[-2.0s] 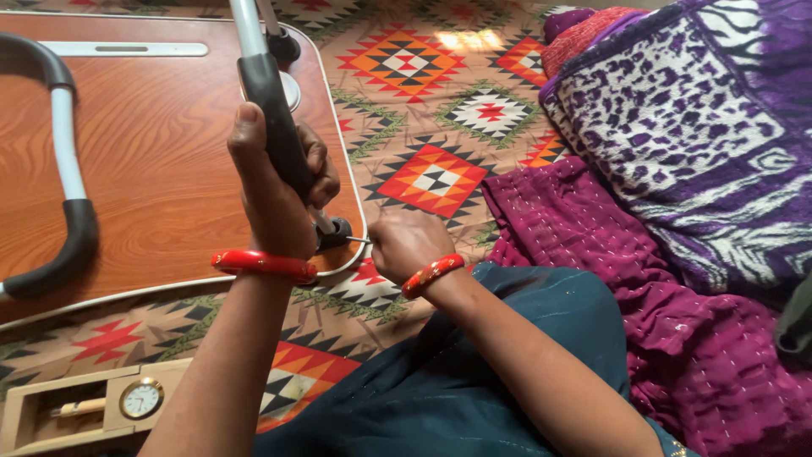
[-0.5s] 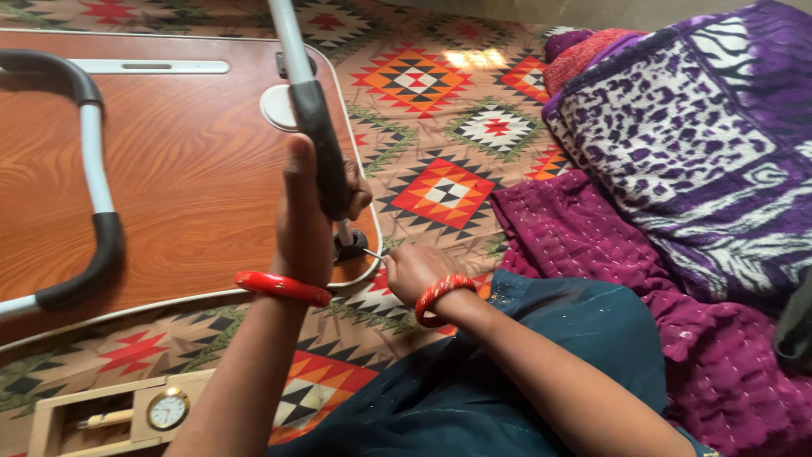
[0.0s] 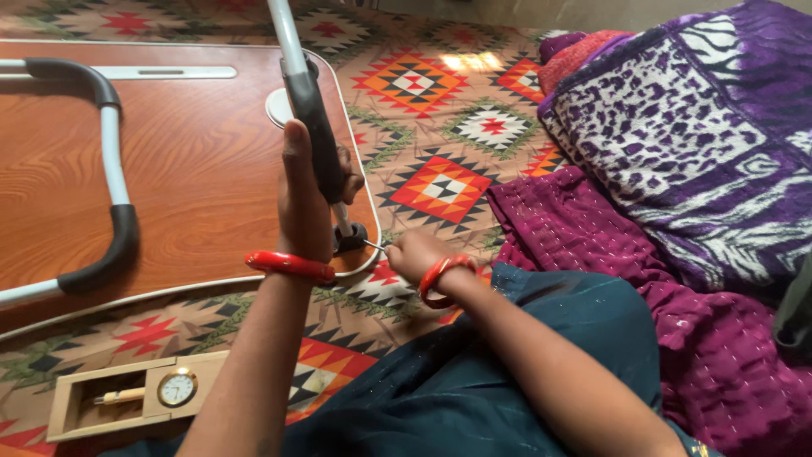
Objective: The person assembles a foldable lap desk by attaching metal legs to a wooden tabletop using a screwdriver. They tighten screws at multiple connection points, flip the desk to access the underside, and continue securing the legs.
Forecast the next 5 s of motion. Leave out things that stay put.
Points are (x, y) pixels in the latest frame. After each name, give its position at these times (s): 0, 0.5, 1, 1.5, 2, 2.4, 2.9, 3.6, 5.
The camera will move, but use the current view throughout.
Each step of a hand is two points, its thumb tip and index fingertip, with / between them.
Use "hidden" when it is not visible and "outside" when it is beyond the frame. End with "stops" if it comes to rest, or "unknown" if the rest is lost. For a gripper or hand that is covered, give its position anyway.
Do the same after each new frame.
wooden foldable lap desk: (152, 178) (179, 167) (217, 172) (218, 164) (229, 171) (223, 174) (228, 176) (204, 179) (102, 180)
black-handled screwdriver: (381, 248) (369, 251) (389, 247) (388, 249) (387, 252) (400, 248) (397, 240) (393, 244) (363, 205)
left hand: (288, 130)/(338, 164) (288, 132)/(336, 159) (293, 133)/(339, 161) (297, 132)/(345, 164) (296, 134)/(342, 165) (310, 130)/(349, 156) (298, 128)/(346, 153) (316, 139)/(316, 168) (165, 248)/(92, 246)
right hand: (390, 252)/(397, 268) (374, 275)/(380, 274) (399, 249)/(400, 263) (374, 277)/(378, 282) (398, 257)/(399, 268) (407, 261)/(396, 239) (406, 236)/(393, 218) (400, 248)/(396, 233) (370, 215)/(360, 200)

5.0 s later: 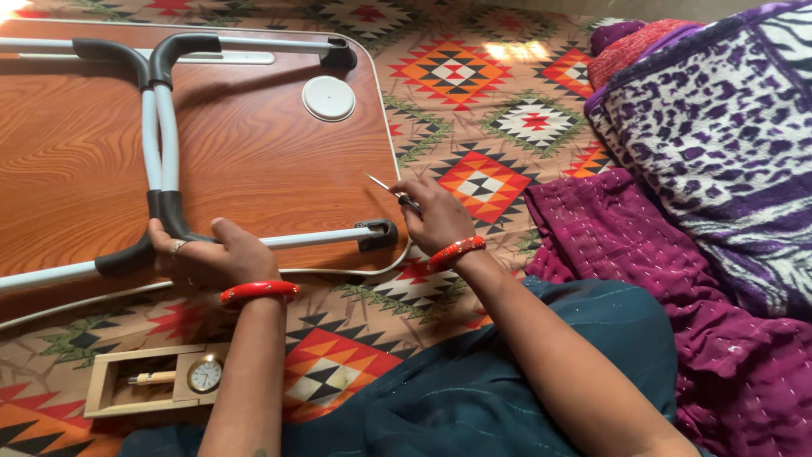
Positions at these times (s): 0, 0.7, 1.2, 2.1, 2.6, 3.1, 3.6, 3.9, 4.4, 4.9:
wooden foldable lap desk: (159, 159) (180, 136) stops
black-handled screwdriver: (398, 197) (388, 196) (386, 183) (400, 147) (380, 91) (375, 81) (365, 68) hidden hidden hidden
left hand: (211, 227)/(147, 220) (307, 214)/(290, 186) (331, 210)/(309, 184) (364, 125)/(336, 83) (364, 124)/(337, 79) (364, 128)/(337, 86) (363, 130)/(339, 89) (364, 130)/(339, 88) (363, 132)/(338, 90) (366, 141)/(337, 102)
right hand: (404, 207)/(395, 191) (396, 206)/(390, 186) (392, 194)/(390, 179) (406, 158)/(400, 145) (383, 93)/(382, 81) (381, 87)/(379, 79) (383, 70)/(375, 74) (373, 57)/(378, 61) (368, 65)/(376, 56) (332, 97)/(338, 100)

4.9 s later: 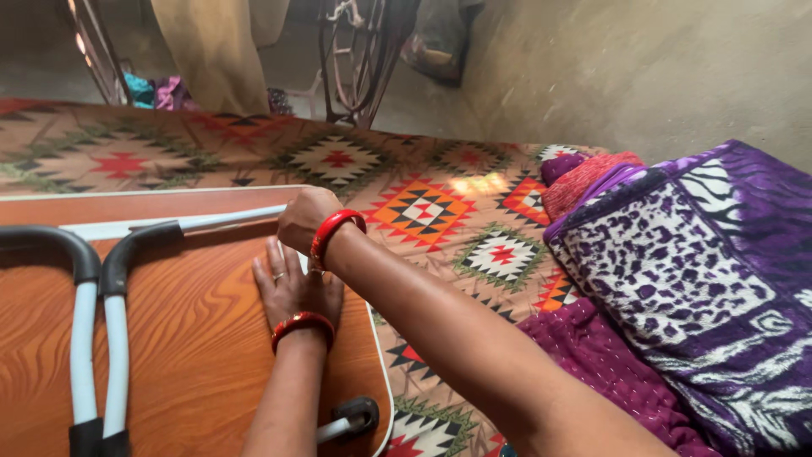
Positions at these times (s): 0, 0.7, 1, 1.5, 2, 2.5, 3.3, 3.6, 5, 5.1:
black-handled screwdriver: hidden hidden hidden hidden (346, 211) (346, 208) (355, 227) (349, 224) stops
left hand: (339, 273)/(307, 234) (370, 322)/(309, 252) (381, 338)/(319, 248) (377, 339)/(317, 249) (366, 319)/(314, 236) (380, 326)/(316, 235) (373, 317)/(320, 237) (364, 305)/(321, 232) (344, 294)/(320, 233) (351, 302)/(320, 235)
right hand: (302, 229)/(308, 230) (341, 219)/(352, 206) (339, 218)/(344, 213) (347, 220)/(352, 207) (358, 221)/(359, 217) (363, 210)/(360, 212) (352, 232)/(355, 224) (351, 229)/(352, 227) (347, 234)/(351, 229) (345, 231)/(344, 229)

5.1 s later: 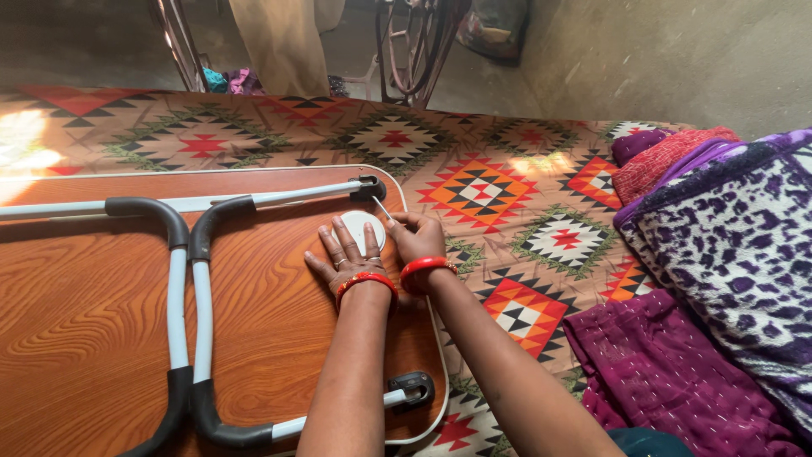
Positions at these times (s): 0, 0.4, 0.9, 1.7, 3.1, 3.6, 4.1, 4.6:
black-handled screwdriver: (391, 216) (392, 217) (386, 211) (383, 211) (373, 215) (382, 208) (395, 278) (432, 330)
left hand: (396, 291)/(364, 225) (389, 282)/(366, 225) (384, 270)/(364, 222) (385, 268)/(364, 224) (368, 254)/(360, 216) (401, 313)/(375, 234) (405, 324)/(378, 267) (398, 382)/(389, 337)
right hand: (390, 221)/(389, 219) (388, 218)/(387, 218) (393, 226)/(396, 224) (385, 221)/(386, 223) (373, 218)/(370, 220) (385, 212)/(379, 219) (394, 286)/(394, 285) (436, 354)/(434, 324)

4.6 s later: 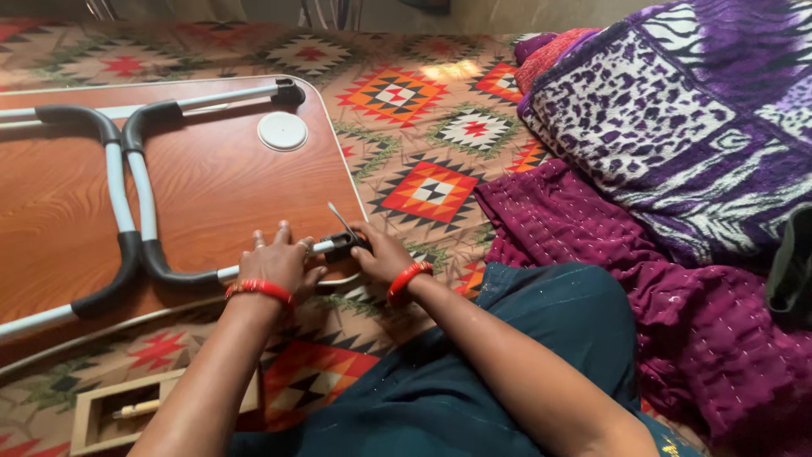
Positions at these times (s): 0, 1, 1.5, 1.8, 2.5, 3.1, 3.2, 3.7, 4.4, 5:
wooden foldable lap desk: (140, 203) (108, 212) (85, 194) (74, 216) (138, 164) (225, 213) (232, 211) (261, 206) (252, 178) (350, 185)
black-handled screwdriver: (350, 232) (284, 288) (283, 238) (328, 109) (396, 4) (486, 92) (460, 110) (547, 108) (527, 93) (543, 63)
left hand: (319, 271)/(310, 240) (160, 326)/(108, 264) (58, 264)/(82, 195) (46, 216)/outside (129, 130)/(109, 49) (299, 221)/(223, 159) (292, 223)/(220, 146) (280, 239)/(295, 155) (396, 232)/(332, 144) (394, 196)/(323, 118)
right hand: (355, 251)/(352, 228) (298, 290)/(289, 257) (308, 273)/(318, 224) (336, 165)/(332, 127) (354, 18)/(371, 1) (462, 90)/(459, 63) (466, 132)/(462, 81) (554, 134)/(574, 83) (526, 85)/(580, 13) (506, 66)/outside

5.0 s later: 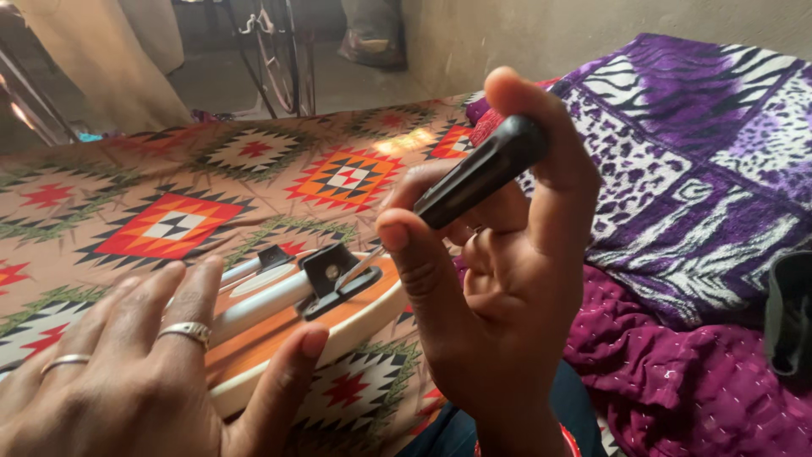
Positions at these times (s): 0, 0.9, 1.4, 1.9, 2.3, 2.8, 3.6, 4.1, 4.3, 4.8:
wooden foldable lap desk: (241, 336) (109, 354) outside outside outside outside (71, 439) (160, 378) (170, 374) (127, 373)
black-handled screwdriver: (444, 203) outside outside outside outside outside (438, 190) (451, 190) (469, 192) (464, 188)
left hand: (302, 344)/(196, 254) (233, 179)/(187, 225) (237, 170)/(182, 215) (246, 192)/(200, 225) (252, 182)/(201, 235) (221, 177)/(152, 253) (304, 355)/(186, 276) (308, 386)/(215, 302) (318, 371)/(236, 283) (375, 376)/(291, 265)
right hand: (386, 221)/(508, 105) (178, 7)/outside (177, 3)/outside (188, 43)/outside (190, 37)/outside outside (470, 175)/(463, 132) (467, 197)/(465, 141) (481, 202)/(489, 151) (470, 197)/(480, 144)

